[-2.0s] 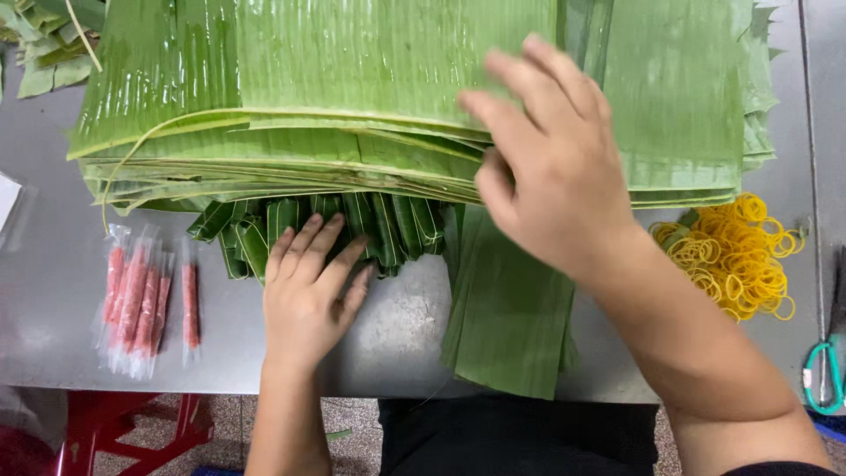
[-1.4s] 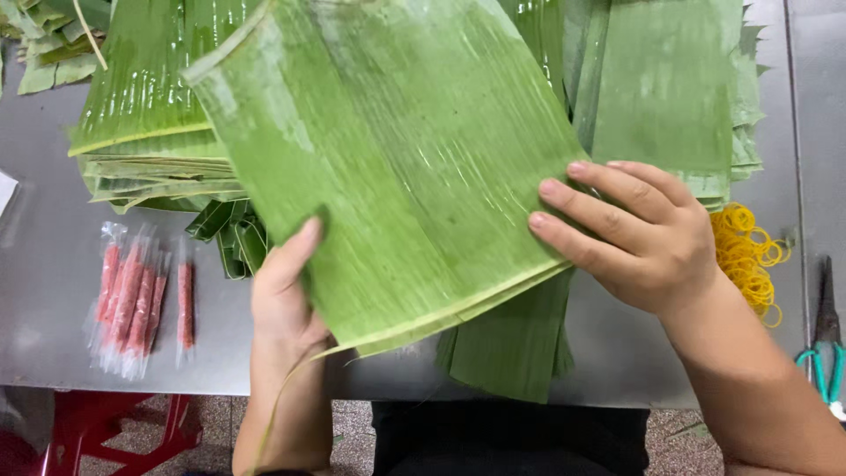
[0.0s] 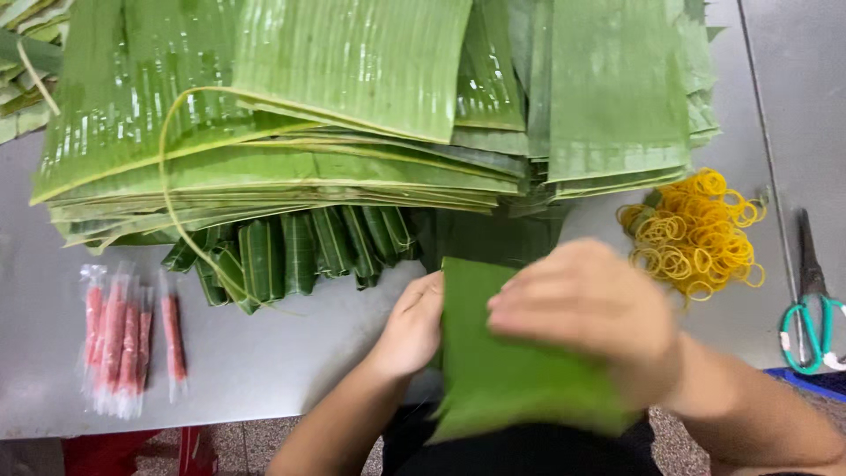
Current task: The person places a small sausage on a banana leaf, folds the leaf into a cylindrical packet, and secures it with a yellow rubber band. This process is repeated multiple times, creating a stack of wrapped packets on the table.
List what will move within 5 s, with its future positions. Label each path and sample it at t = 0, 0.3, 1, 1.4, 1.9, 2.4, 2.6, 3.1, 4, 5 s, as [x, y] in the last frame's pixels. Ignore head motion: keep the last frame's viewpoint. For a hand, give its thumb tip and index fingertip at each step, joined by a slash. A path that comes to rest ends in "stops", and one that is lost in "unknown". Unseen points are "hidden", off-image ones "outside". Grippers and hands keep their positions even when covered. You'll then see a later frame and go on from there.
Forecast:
banana leaf wrapper: [516, 350] [491, 316] [513, 332] [489, 286] [484, 288] [481, 289] [490, 291] [490, 291] [495, 288] [488, 305]
small pink sausage in plastic: [173, 337] [173, 337] [173, 337] [173, 337] [160, 334] [431, 318] [484, 310] [499, 301] hidden hidden
left hand: [454, 278]/[487, 282] [492, 299]/[502, 287] [477, 397]/[476, 331] [461, 395]/[455, 357] [171, 337]/[144, 335] [408, 329]/[413, 310] [438, 313]/[461, 309] [466, 311]/[452, 314] [487, 308]/[481, 284] [491, 370]/[498, 345]
right hand: [524, 359]/[504, 315] [512, 423]/[499, 352] [554, 332]/[540, 313] [500, 340]/[479, 316] [484, 353]/[473, 321] [504, 343]/[483, 300] [528, 334]/[507, 328] [517, 312]/[528, 306] [506, 307]/[506, 281] [521, 327]/[502, 300]

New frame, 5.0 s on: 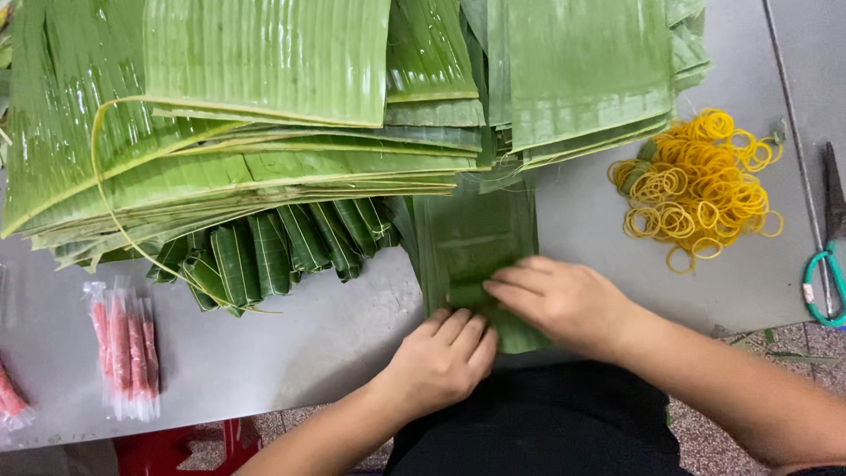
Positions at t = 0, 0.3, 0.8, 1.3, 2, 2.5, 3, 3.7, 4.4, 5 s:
banana leaf wrapper: [476, 288] [490, 282] [483, 276] [484, 254] [476, 216] [492, 285] [474, 277] [493, 282] [513, 310] [529, 331]
left hand: [485, 355]/[490, 329] [477, 294]/[476, 276] [478, 307]/[474, 284] [474, 265]/[474, 243] [452, 235]/[464, 187] [496, 308]/[489, 252] [492, 288]/[478, 234] [488, 328]/[493, 248] [473, 325]/[543, 316] [519, 344]/[536, 281]
right hand: [513, 308]/[491, 282] [504, 305]/[506, 277] [496, 304]/[493, 269] [495, 283]/[492, 250] [490, 237]/[490, 194] [522, 264]/[493, 227] [500, 337]/[471, 289] [500, 337]/[489, 275] [495, 338]/[490, 310] [540, 303]/[520, 292]

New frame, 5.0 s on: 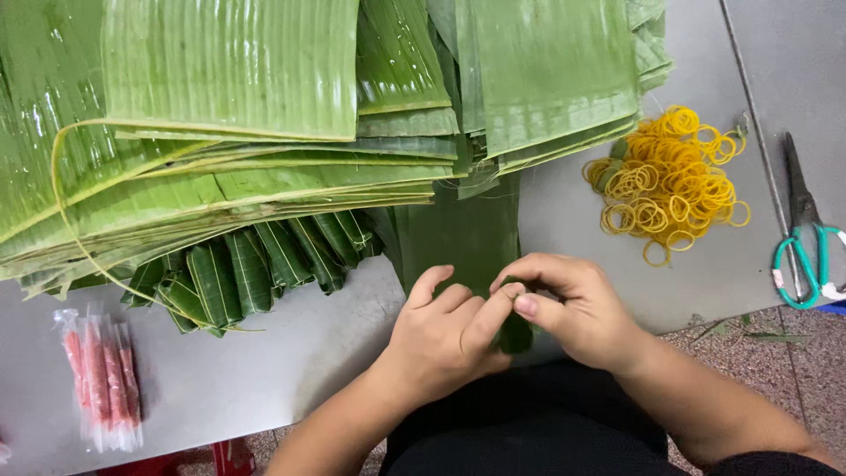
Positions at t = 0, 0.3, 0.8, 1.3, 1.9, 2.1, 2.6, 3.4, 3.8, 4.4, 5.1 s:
large banana leaf sheet: [230, 67] [230, 67] [230, 67] [230, 67] [230, 67] [230, 67] [230, 67] [230, 67] [230, 67] [257, 74] [572, 129]
banana leaf wrapper: [514, 331] [529, 339] [513, 320] [492, 322] [441, 345] [460, 288] [384, 258] [467, 328] [421, 404] [203, 285] [203, 285]
yellow rubber band: hidden hidden hidden [526, 305] [466, 296] [456, 301] [428, 309] [488, 342] hidden hidden hidden
left hand: [506, 343]/[517, 281] [529, 364]/[512, 280] [528, 372]/[492, 262] [481, 393]/[500, 265] [450, 385]/[422, 257] [466, 348]/[418, 237] [372, 308]/[410, 231] [478, 381]/[412, 269] [390, 474]/[393, 336] [250, 338]/[206, 279] [320, 309]/[361, 285]
right hand: [523, 301]/[504, 291] [526, 286]/[508, 286] [644, 191]/[658, 183] [547, 287]/[540, 289] [541, 366]/[486, 299] [508, 386]/[475, 345] [486, 402]/[472, 372] [501, 378]/[458, 309] [447, 344]/[438, 343] [360, 192]/[337, 177] [577, 198]/[584, 150]

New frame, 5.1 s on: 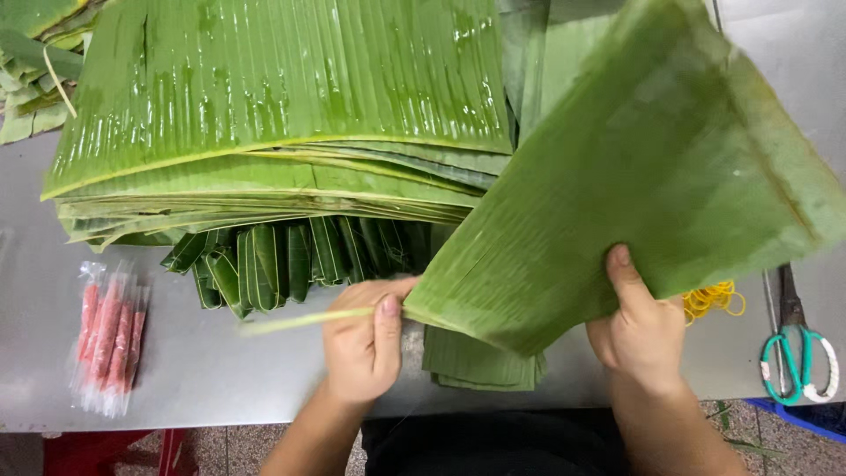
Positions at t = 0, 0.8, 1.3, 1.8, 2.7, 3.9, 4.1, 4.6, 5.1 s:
large banana leaf sheet: [634, 192] [566, 254] [643, 275] [801, 168] [790, 178] stops
banana leaf wrapper: hidden hidden [468, 263] [374, 254] [522, 376] [493, 295] [491, 291] [488, 301] [499, 298]
small pink sausage in plastic: hidden hidden hidden hidden hidden [120, 302] [112, 299] [280, 350] [474, 304]
left hand: [382, 301]/[414, 289] [490, 330]/[488, 270] [446, 279]/[463, 270] [425, 305]/[445, 293] [524, 354]/[534, 343] [142, 321]/[118, 334] [141, 340]/[122, 342] [297, 369]/[286, 349] [449, 299]/[461, 305]
right hand: [621, 250]/[629, 213] [592, 303]/[588, 272] [663, 257]/[655, 243] [809, 198]/[825, 165] [555, 338]/[561, 313] [486, 343]/[467, 315] [482, 345]/[464, 314] [481, 347]/[474, 312] [526, 321]/[514, 322]

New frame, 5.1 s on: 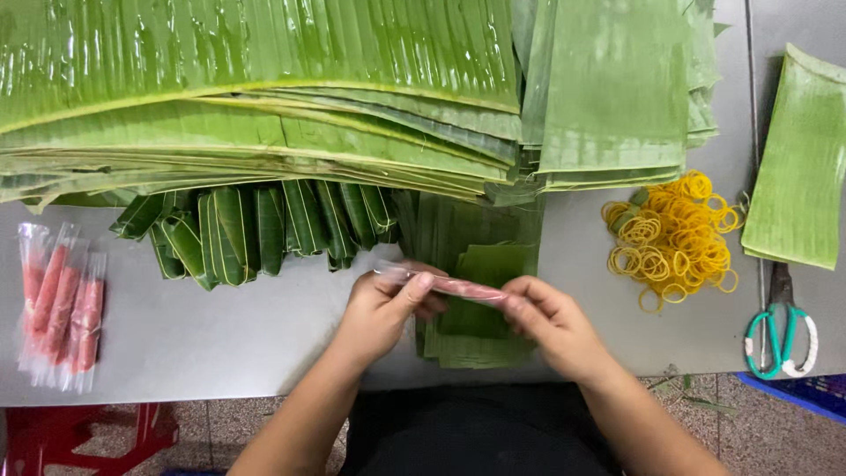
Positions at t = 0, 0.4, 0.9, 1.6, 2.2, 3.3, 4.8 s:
banana leaf wrapper: [489, 284] [489, 284] [476, 282] [480, 258] [476, 296] [489, 312] [476, 232]
small pink sausage in plastic: [456, 287] [473, 296] [476, 295] hidden hidden hidden hidden
left hand: [430, 282]/[443, 288] [442, 293]/[425, 302] [460, 304]/[465, 279] [467, 272]/[465, 254] [464, 364]/[474, 330] [476, 331]/[477, 315] [469, 254]/[469, 213]
right hand: [510, 303]/[497, 305] [505, 302]/[518, 305] [491, 318]/[487, 293] [496, 282]/[488, 260] [500, 313]/[491, 285] [498, 338]/[486, 306] [493, 257]/[490, 224]

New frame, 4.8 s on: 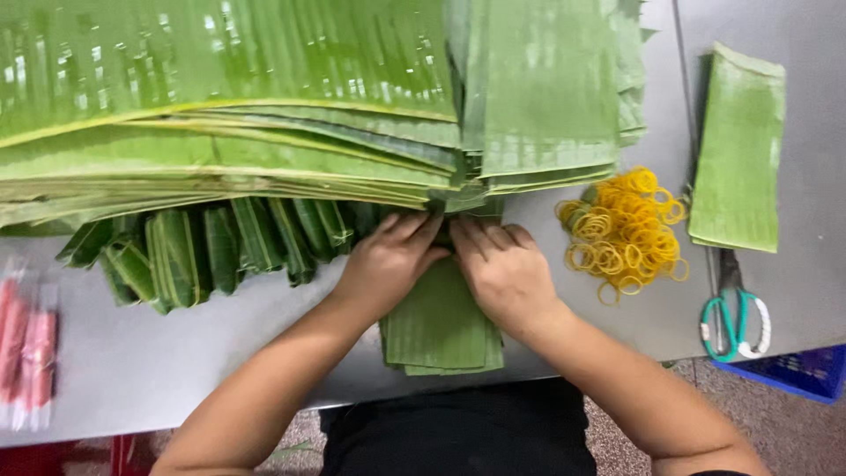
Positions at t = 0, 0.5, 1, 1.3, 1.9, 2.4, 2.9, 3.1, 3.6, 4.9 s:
banana leaf wrapper: [444, 231] [452, 287] [446, 280] [470, 290] [477, 301] [492, 322] [507, 342] [509, 319] [509, 334] [464, 320]
left hand: [440, 254]/[438, 213] [460, 299]/[454, 251] [476, 295]/[454, 241] [483, 317]/[467, 236] [478, 328]/[480, 260] [456, 331]/[509, 344] [494, 382]/[503, 286] [490, 344]/[519, 289] [505, 372]/[501, 285] [461, 362]/[452, 266]
right hand: [463, 255]/[457, 223] [488, 289]/[484, 229] [469, 337]/[468, 290] [466, 353]/[458, 286] [489, 354]/[482, 288] [482, 344]/[482, 322] [513, 306]/[497, 284] [526, 311]/[501, 295] [545, 282]/[535, 260] [519, 337]/[507, 339]

